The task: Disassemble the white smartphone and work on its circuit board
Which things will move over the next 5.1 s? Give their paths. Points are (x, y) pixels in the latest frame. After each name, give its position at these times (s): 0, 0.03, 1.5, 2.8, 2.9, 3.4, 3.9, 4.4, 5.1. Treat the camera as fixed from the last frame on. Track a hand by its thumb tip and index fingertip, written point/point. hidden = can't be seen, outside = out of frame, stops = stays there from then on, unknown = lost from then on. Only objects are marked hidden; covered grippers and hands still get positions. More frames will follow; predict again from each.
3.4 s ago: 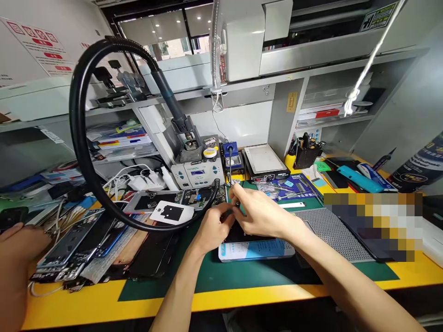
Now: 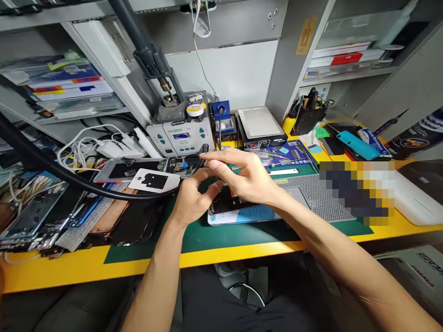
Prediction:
precision screwdriver: hidden hidden (226, 173) (224, 166) (225, 166) (229, 171) (234, 168) stops
left hand: (221, 182)/(221, 178) (220, 182)/(222, 177) (220, 184)/(220, 179) (206, 187)/(211, 185) (208, 186)/(212, 184) (221, 185)/(227, 181) (218, 184)/(229, 177) (215, 182)/(222, 176) (212, 183)/(219, 181)
right hand: (213, 166)/(198, 159) (213, 166)/(199, 158) (215, 173)/(200, 158) (221, 171)/(216, 161) (222, 173)/(221, 164) (228, 176)/(225, 171) (228, 172)/(229, 163) (234, 173)/(228, 162) (233, 172)/(229, 160)

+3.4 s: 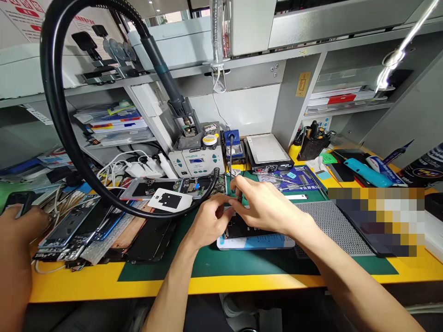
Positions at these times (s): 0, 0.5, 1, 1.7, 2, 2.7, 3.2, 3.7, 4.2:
precision screwdriver: (239, 196) (243, 193) (242, 194) (244, 193) (244, 193) (245, 190) (247, 188) (250, 184) (265, 167)
left hand: (232, 208)/(237, 204) (229, 206)/(238, 200) (225, 204)/(232, 199) (222, 205)/(229, 203) (221, 204)/(228, 201) (224, 204)/(229, 202) (224, 204)/(229, 202) (233, 208)/(236, 205) (222, 198)/(227, 202)
right hand: (238, 200)/(236, 195) (238, 196)/(239, 188) (244, 198)/(238, 187) (243, 196)/(239, 185) (243, 198)/(237, 187) (246, 196)/(237, 184) (245, 191)/(239, 177) (246, 185)/(243, 170) (255, 166)/(262, 155)

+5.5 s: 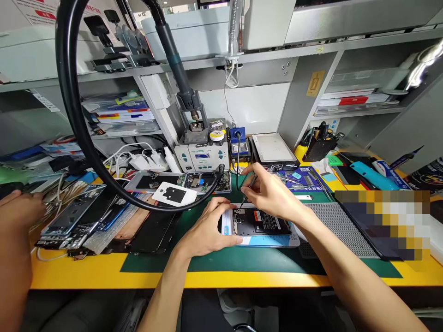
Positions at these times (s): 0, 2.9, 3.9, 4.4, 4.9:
precision screwdriver: (248, 188) (231, 201) (237, 201) (241, 198) (250, 188)
left hand: (243, 241)/(238, 207) (240, 245)/(237, 215) (240, 247)/(236, 215) (241, 246)/(235, 212) (233, 206)/(233, 201)
right hand: (246, 190)/(242, 177) (231, 204)/(226, 195) (240, 206)/(234, 195) (240, 199)/(240, 190) (247, 181)/(258, 175)

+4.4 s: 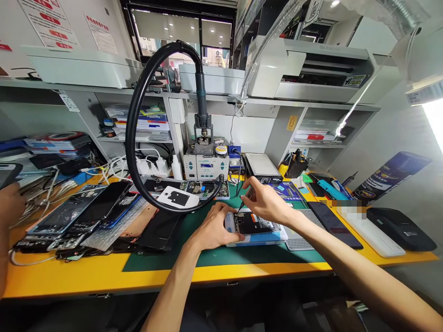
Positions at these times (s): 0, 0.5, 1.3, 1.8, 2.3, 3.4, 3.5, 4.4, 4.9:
precision screwdriver: (246, 197) (249, 192) (261, 186) (250, 195) (247, 196) (239, 197) (239, 199) (240, 197) (244, 196)
left hand: (243, 239)/(236, 212) (235, 208)/(234, 204) (231, 196)/(234, 203) (232, 212)/(233, 212) (236, 221)/(234, 211) (240, 223)/(231, 214) (239, 223)/(231, 214) (239, 221)/(234, 212) (230, 207)/(232, 207)
right hand: (245, 198)/(244, 191) (248, 186)/(255, 183) (256, 185)/(262, 182) (248, 192)/(252, 187) (244, 196)/(248, 191) (239, 197)/(240, 191) (239, 202)/(237, 192) (240, 196)/(240, 192) (243, 196)/(244, 191)

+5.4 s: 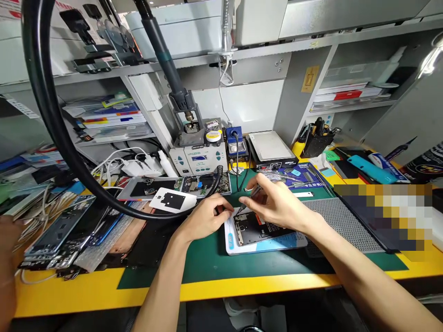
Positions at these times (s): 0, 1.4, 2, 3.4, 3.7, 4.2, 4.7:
precision screwdriver: (249, 198) (269, 172) (250, 204) (234, 222) (234, 224) stops
left hand: (230, 211)/(234, 214) (228, 194)/(233, 198) (244, 248)/(238, 212) unknown
right hand: (245, 201)/(249, 195) (263, 172)/(272, 166) (247, 210)/(249, 200) (232, 222)/(233, 221) (232, 228)/(231, 221) (238, 229)/(236, 219) (240, 227)/(236, 217)

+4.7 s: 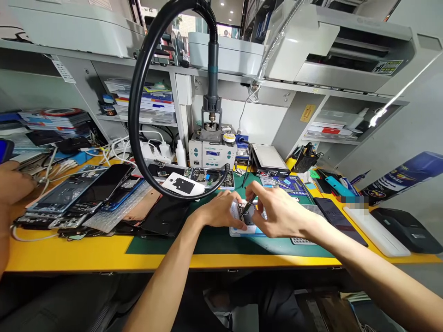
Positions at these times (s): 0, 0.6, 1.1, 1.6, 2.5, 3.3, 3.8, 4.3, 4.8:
precision screwdriver: (248, 205) (255, 200) (269, 187) (272, 180) (278, 197) (264, 203) (261, 204) (257, 205) (254, 206)
left hand: (247, 231)/(241, 207) (248, 231)/(243, 206) (244, 211)/(244, 199) (240, 190)/(241, 195) (242, 225)/(243, 195) (241, 226)/(245, 198) stops
right hand: (252, 205)/(249, 198) (250, 202)/(250, 196) (264, 184)/(273, 182) (269, 174)/(276, 176) (270, 198)/(277, 195) (258, 208)/(265, 205) (249, 213)/(247, 211) (255, 215)/(251, 210) (255, 213)/(253, 205)

